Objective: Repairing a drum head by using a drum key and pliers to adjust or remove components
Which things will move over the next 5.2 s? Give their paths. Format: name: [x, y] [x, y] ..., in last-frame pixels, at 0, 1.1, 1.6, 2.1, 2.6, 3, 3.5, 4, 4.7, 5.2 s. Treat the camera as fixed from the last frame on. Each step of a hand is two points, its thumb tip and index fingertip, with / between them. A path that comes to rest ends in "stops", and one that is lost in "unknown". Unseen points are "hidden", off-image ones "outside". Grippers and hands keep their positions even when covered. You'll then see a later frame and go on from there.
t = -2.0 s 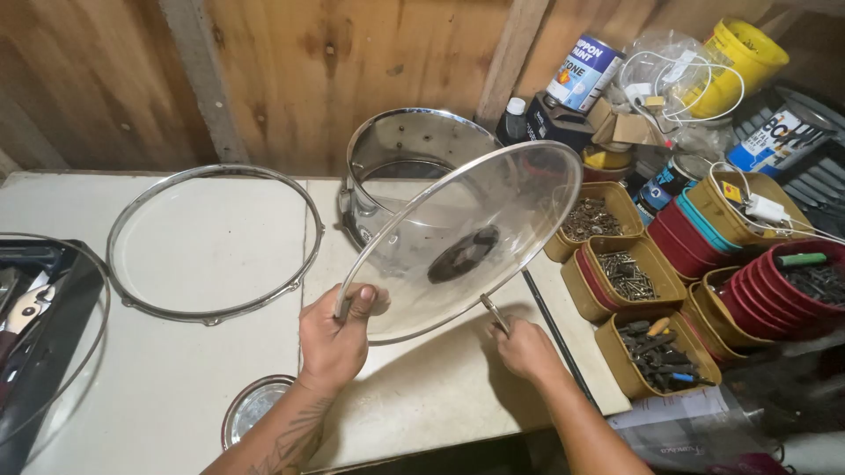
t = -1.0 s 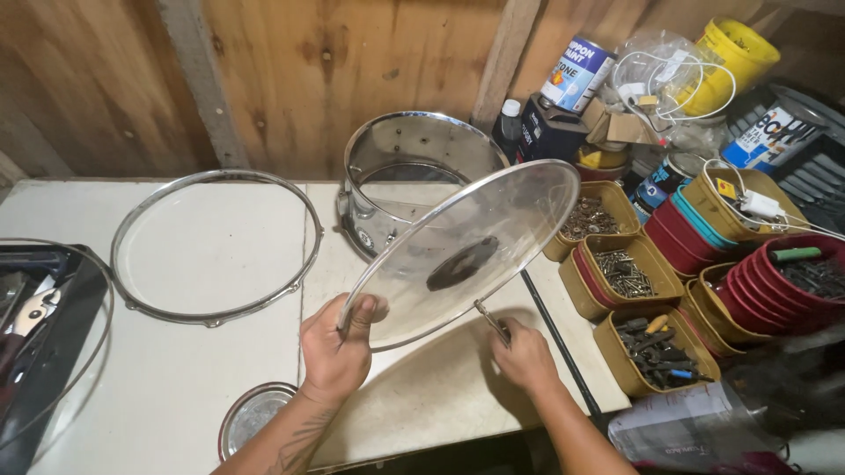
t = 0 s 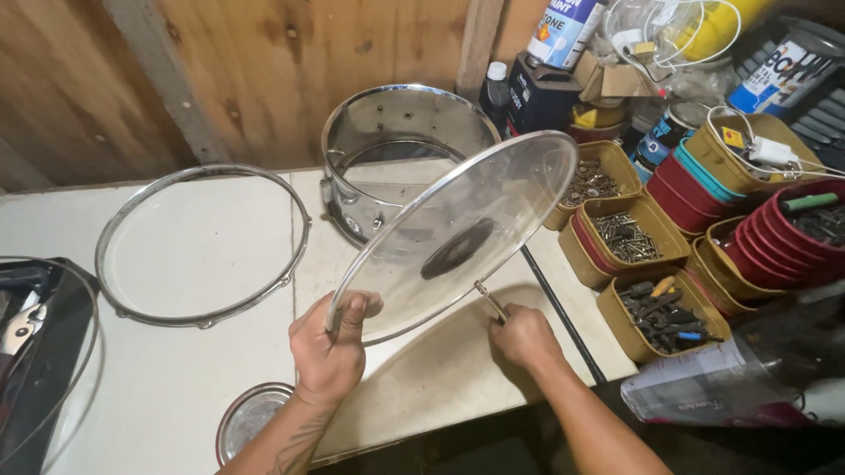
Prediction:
clear drum head with black centre patch: [456, 241] [426, 222] [429, 222] [434, 225] [434, 225] [432, 223] [437, 231] [439, 229] [440, 231] [426, 226]
silver locking pliers: [495, 306] [491, 293] [489, 287] [485, 285] [488, 284] [488, 286] [488, 294] [488, 292] stops
left hand: [359, 300]/[374, 302] [332, 288]/[349, 290] [334, 284]/[351, 287] [338, 285]/[355, 287] [338, 285]/[355, 287] [336, 283]/[353, 287] [342, 284]/[359, 290] [344, 284]/[361, 289] [346, 287]/[364, 289] [337, 276]/[354, 286]
right hand: [494, 321]/[508, 327] [489, 303]/[492, 310] [487, 297]/[493, 307] [484, 293]/[490, 287] [486, 293]/[491, 289] [488, 294]/[494, 293] [492, 307]/[494, 304] stops

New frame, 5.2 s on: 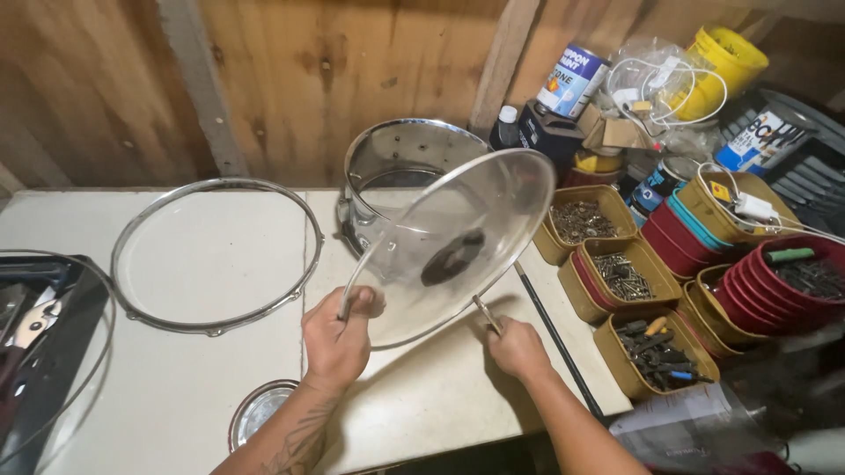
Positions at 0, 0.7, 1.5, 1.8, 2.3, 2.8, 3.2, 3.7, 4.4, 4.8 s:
clear drum head with black centre patch: [450, 251] [433, 265] [491, 286] [539, 372] [494, 386] [511, 386] [531, 347] [436, 301] [427, 281] [427, 281]
silver locking pliers: [490, 318] [502, 359] [531, 395] [531, 395] [531, 395] [531, 395] [531, 395] [531, 395] [531, 395] [516, 380]
small tin can with silver lid: [265, 418] [265, 418] [265, 418] [265, 418] [280, 427] [258, 410] [363, 359] [426, 341] stops
left hand: [366, 291]/[377, 302] [357, 297]/[365, 294] [438, 351]/[420, 316] [414, 421]/[380, 349] [314, 444]/[279, 389] [291, 433]/[234, 379] [383, 387]/[349, 333] [359, 436]/[339, 403] [400, 448]/[389, 420] [402, 464]/[394, 444]
right hand: [497, 331]/[495, 335] [490, 373]/[497, 343] [523, 377]/[513, 365] [593, 382]/[546, 370] outside/[485, 444] [542, 444]/[522, 419] [597, 455]/[569, 415] [472, 381]/[464, 361] [489, 395]/[469, 386] [512, 400]/[517, 381]

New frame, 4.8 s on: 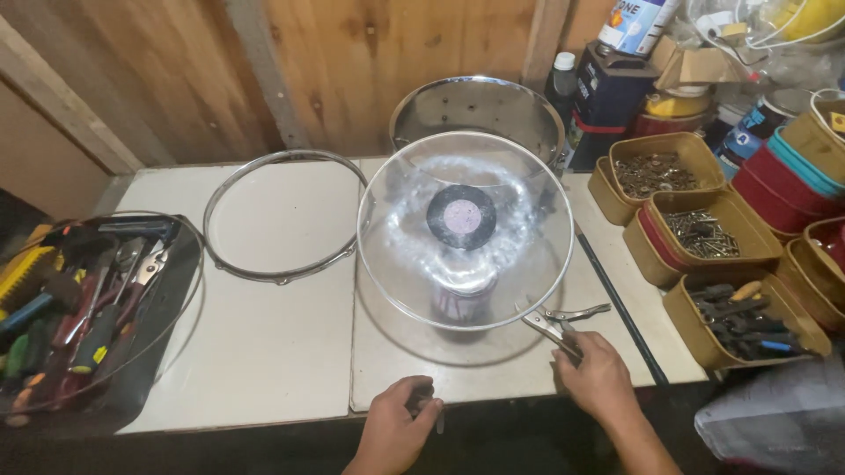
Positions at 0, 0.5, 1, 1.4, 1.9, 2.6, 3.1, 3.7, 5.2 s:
clear drum head with black centre patch: [465, 227] [465, 227] [465, 227] [465, 227] [465, 227] [472, 244] [506, 295] [437, 317] [418, 315]
silver locking pliers: [557, 330] [554, 348] [574, 380] [532, 392] [371, 400] [306, 413] [335, 399] [276, 398] [305, 439]
left hand: [437, 400]/[433, 384] [440, 422]/[438, 410] [514, 432]/[507, 407] [544, 448]/[558, 403] [377, 441]/[418, 390] [346, 453]/[342, 401] [357, 437]/[367, 390] [300, 434]/[316, 373] outside/[352, 427]
right hand: [558, 354]/[564, 337] [551, 372]/[560, 340] [591, 396]/[587, 380] [554, 431]/[551, 412] [492, 349]/[502, 342] [566, 302]/[555, 294] [622, 307]/[609, 305] [527, 277]/[511, 274] [496, 359]/[479, 354]

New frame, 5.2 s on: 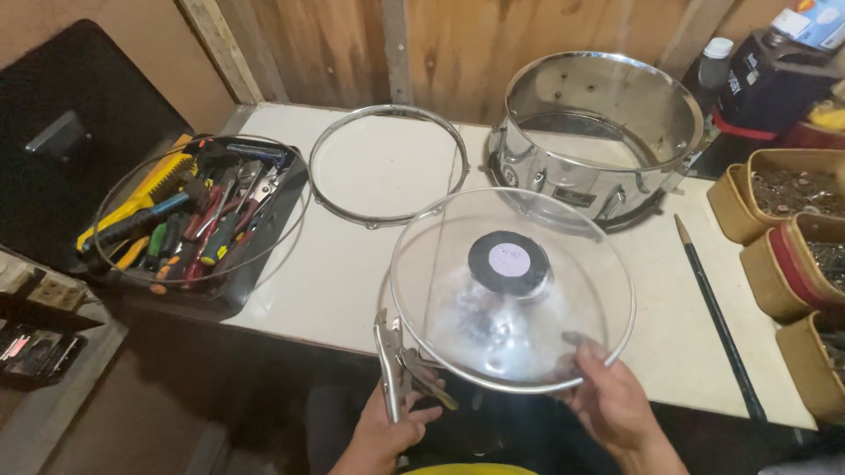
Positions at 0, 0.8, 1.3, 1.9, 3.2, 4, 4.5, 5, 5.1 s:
clear drum head with black centre patch: [511, 284] [514, 284] [517, 282] [523, 274] [521, 273] [521, 269] [527, 266] stops
silver locking pliers: [400, 365] [401, 402] [407, 400] [407, 393] [407, 388] [415, 386] [433, 385] stops
left hand: [423, 414]/[425, 373] [390, 467]/[413, 432] [380, 444]/[418, 412] [381, 432]/[414, 403] [412, 423]/[402, 413] [423, 418]/[411, 411] [430, 424]/[424, 406] [434, 424]/[430, 416] [434, 428]/[433, 417]
right hand: [582, 346]/[560, 338] [597, 333]/[585, 321] [597, 335]/[586, 321] [595, 340]/[589, 323] [593, 343]/[585, 327] [567, 366]/[550, 346] [429, 396]/[429, 367] [430, 385]/[434, 368] [431, 385]/[435, 367]

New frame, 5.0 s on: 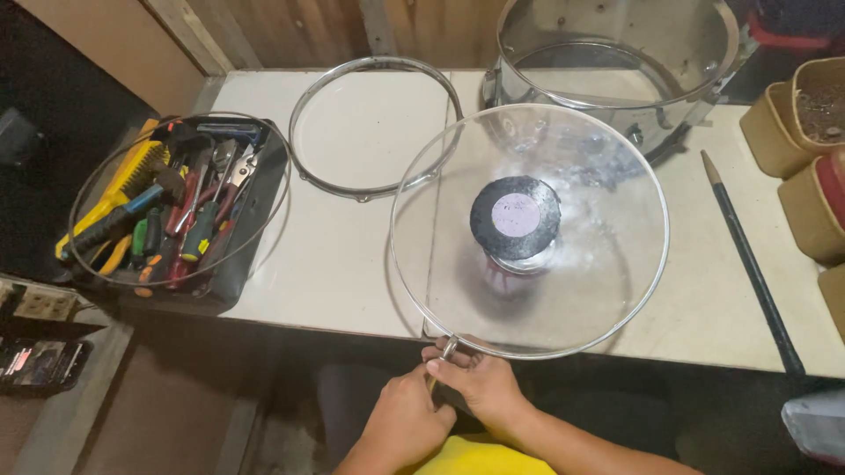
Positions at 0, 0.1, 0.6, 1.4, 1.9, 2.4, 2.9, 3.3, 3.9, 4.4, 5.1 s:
clear drum head with black centre patch: [527, 230] [526, 230] [521, 235] [521, 235] [520, 235] [524, 235] [527, 233] [526, 232] [515, 226] [512, 230] [533, 214]
silver locking pliers: [440, 363] [441, 365] [429, 389] [427, 397] [434, 395] [436, 390] [430, 386] [429, 382] [416, 375] [421, 382] [435, 366]
left hand: [441, 404]/[437, 395] [441, 409]/[440, 396] [424, 461]/[436, 391] [413, 462]/[437, 399] [421, 459]/[445, 411] [421, 442]/[416, 437] [427, 427]/[424, 428] [423, 425]/[420, 427] [409, 430]/[409, 416] [410, 431]/[430, 394] [416, 419]/[444, 375]
right hand: [433, 364]/[438, 345] [434, 365]/[439, 344] [431, 369]/[434, 342] [431, 376]/[435, 352] [438, 372]/[443, 342] [437, 373]/[443, 345] [434, 369]/[438, 345] [432, 368]/[438, 345] [423, 361]/[424, 336] [486, 338]/[459, 321] [509, 338]/[499, 314]

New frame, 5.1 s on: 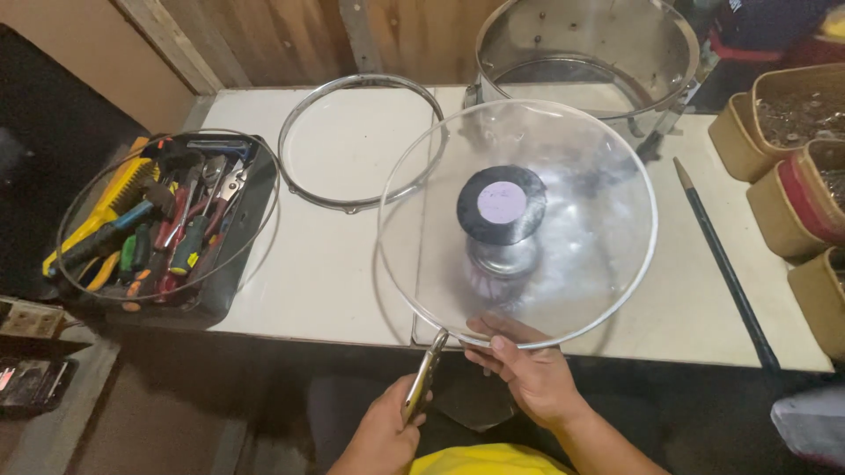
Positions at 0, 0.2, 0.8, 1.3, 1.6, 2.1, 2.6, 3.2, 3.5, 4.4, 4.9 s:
clear drum head with black centre patch: [515, 220] [532, 209] stops
silver locking pliers: [425, 373] [436, 354] [438, 361] [443, 379] [440, 383] [443, 376] [445, 371] [445, 365] [444, 362] [444, 367] [451, 368]
left hand: [407, 427]/[435, 382] [427, 407]/[440, 380] [423, 413]/[450, 357] [438, 431]/[457, 368] [438, 444]/[454, 374] [435, 434]/[451, 379] [433, 427]/[450, 383] [449, 407]/[444, 388] [435, 399]/[439, 395] [433, 418]/[451, 378] [441, 421]/[458, 388]
right hand: [497, 342]/[487, 319] [504, 328]/[495, 304] [459, 354]/[459, 331] [439, 376]/[451, 335] [438, 377]/[448, 337] [440, 366]/[452, 334] [442, 360]/[455, 337] [441, 356]/[455, 336] [439, 356]/[454, 333] [441, 362]/[452, 331] [446, 365]/[456, 336]

